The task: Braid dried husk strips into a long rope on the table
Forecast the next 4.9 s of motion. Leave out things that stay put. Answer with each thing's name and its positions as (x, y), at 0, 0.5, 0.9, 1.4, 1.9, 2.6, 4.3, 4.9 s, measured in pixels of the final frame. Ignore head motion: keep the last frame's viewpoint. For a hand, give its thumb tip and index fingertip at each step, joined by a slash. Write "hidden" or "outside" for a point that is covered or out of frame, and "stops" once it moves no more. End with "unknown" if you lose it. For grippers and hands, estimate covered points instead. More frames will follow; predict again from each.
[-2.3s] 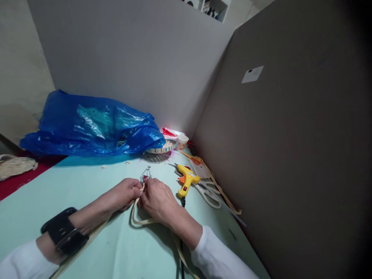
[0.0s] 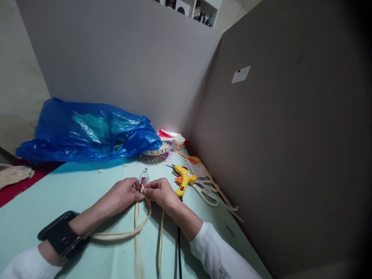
left hand: (143, 194)/(140, 194) (137, 194)/(134, 195) (149, 192)/(142, 196) (146, 192)/(142, 198) (147, 194)/(143, 199) (146, 197)/(144, 196) (149, 210)/(148, 215) (145, 197)/(140, 203)
right hand: (142, 191)/(139, 194) (145, 193)/(139, 197) (147, 192)/(143, 198) (151, 202)/(148, 202) unknown

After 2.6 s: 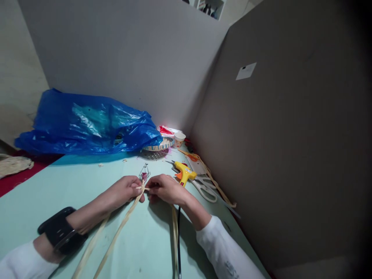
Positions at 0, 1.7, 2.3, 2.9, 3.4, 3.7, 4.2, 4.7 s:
left hand: (146, 191)/(144, 191) (149, 203)/(147, 209) (145, 191)/(140, 197) (147, 187)/(137, 195) (146, 188)/(133, 195) (146, 193)/(135, 197) (146, 193)/(136, 199) (144, 200)/(141, 217)
right hand: (151, 193)/(144, 193) (144, 191)/(141, 193) (148, 188)/(142, 193) (154, 190)/(150, 194) (132, 226)/(129, 226) (145, 184)/(145, 189) (145, 189)/(144, 199) (146, 190)/(141, 199)

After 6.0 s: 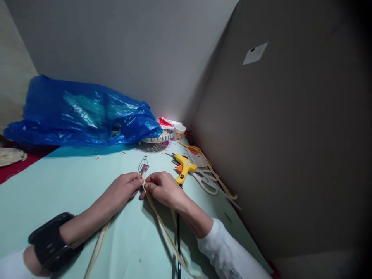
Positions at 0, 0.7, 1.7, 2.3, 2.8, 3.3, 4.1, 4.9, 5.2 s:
left hand: (144, 183)/(141, 192) (144, 183)/(140, 193) (142, 188)/(137, 194) (145, 195)/(142, 206) (142, 207)/(149, 205) (148, 194)/(144, 189) (144, 186)/(139, 197) (145, 186)/(131, 195) (147, 188)/(141, 200)
right hand: (147, 186)/(143, 194) (133, 215)/(129, 209) (143, 185)/(143, 196) (145, 187)/(141, 195) (142, 190)/(141, 196) (142, 187)/(137, 191) (141, 191)/(142, 192) (132, 206)/(133, 202) (142, 185)/(140, 195)

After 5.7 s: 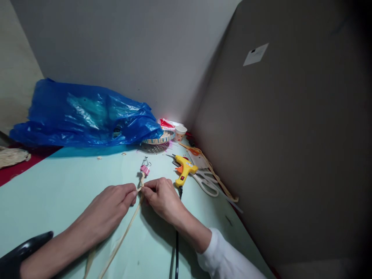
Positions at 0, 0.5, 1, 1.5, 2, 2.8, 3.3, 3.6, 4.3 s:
left hand: (141, 192)/(132, 206) (148, 213)/(145, 223) (145, 184)/(136, 189) (146, 191)/(136, 200) (142, 196)/(140, 203) (141, 196)/(138, 200) (137, 195)/(129, 210) (144, 202)/(138, 219) (138, 195)/(129, 209)
right hand: (144, 189)/(146, 203) (138, 193)/(133, 201) (144, 193)/(136, 197) (145, 196)/(140, 202) (131, 232)/(127, 224) (139, 193)/(141, 207) (142, 195)/(150, 206) (143, 196)/(140, 209) (137, 196)/(131, 204)

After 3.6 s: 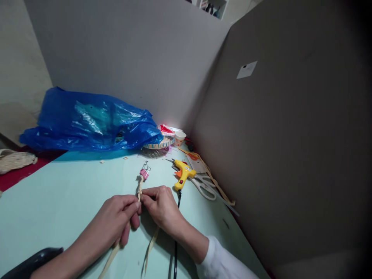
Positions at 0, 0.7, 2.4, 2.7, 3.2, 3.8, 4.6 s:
left hand: (145, 204)/(138, 220) (140, 197)/(130, 211) (147, 199)/(140, 206) (145, 199)/(139, 198) (133, 198)/(124, 210) (140, 220)/(146, 229) (147, 199)/(138, 209)
right hand: (144, 199)/(141, 211) (139, 199)/(133, 206) (145, 191)/(140, 199) (140, 202)/(137, 213) (141, 200)/(141, 209) (140, 202)/(136, 208) (145, 201)/(143, 211)

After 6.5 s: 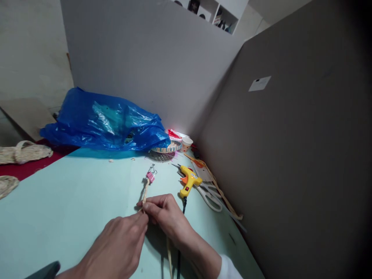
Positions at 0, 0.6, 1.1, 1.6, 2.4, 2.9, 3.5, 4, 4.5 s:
dried husk strip braid with pink binder clip: (144, 203) (145, 202) (142, 204) (142, 205) (142, 206) (140, 207) (136, 211) (138, 210) (142, 207)
left hand: (147, 229)/(148, 241) (151, 203)/(147, 206) (148, 209)/(138, 221) unknown
right hand: (142, 205)/(140, 216) (143, 205)/(135, 221) (144, 228)/(140, 224) (152, 195)/(146, 207) (146, 194)/(145, 205) (140, 213)/(139, 210) (141, 210)/(139, 221) (138, 212)/(137, 220) (139, 213)/(137, 217)

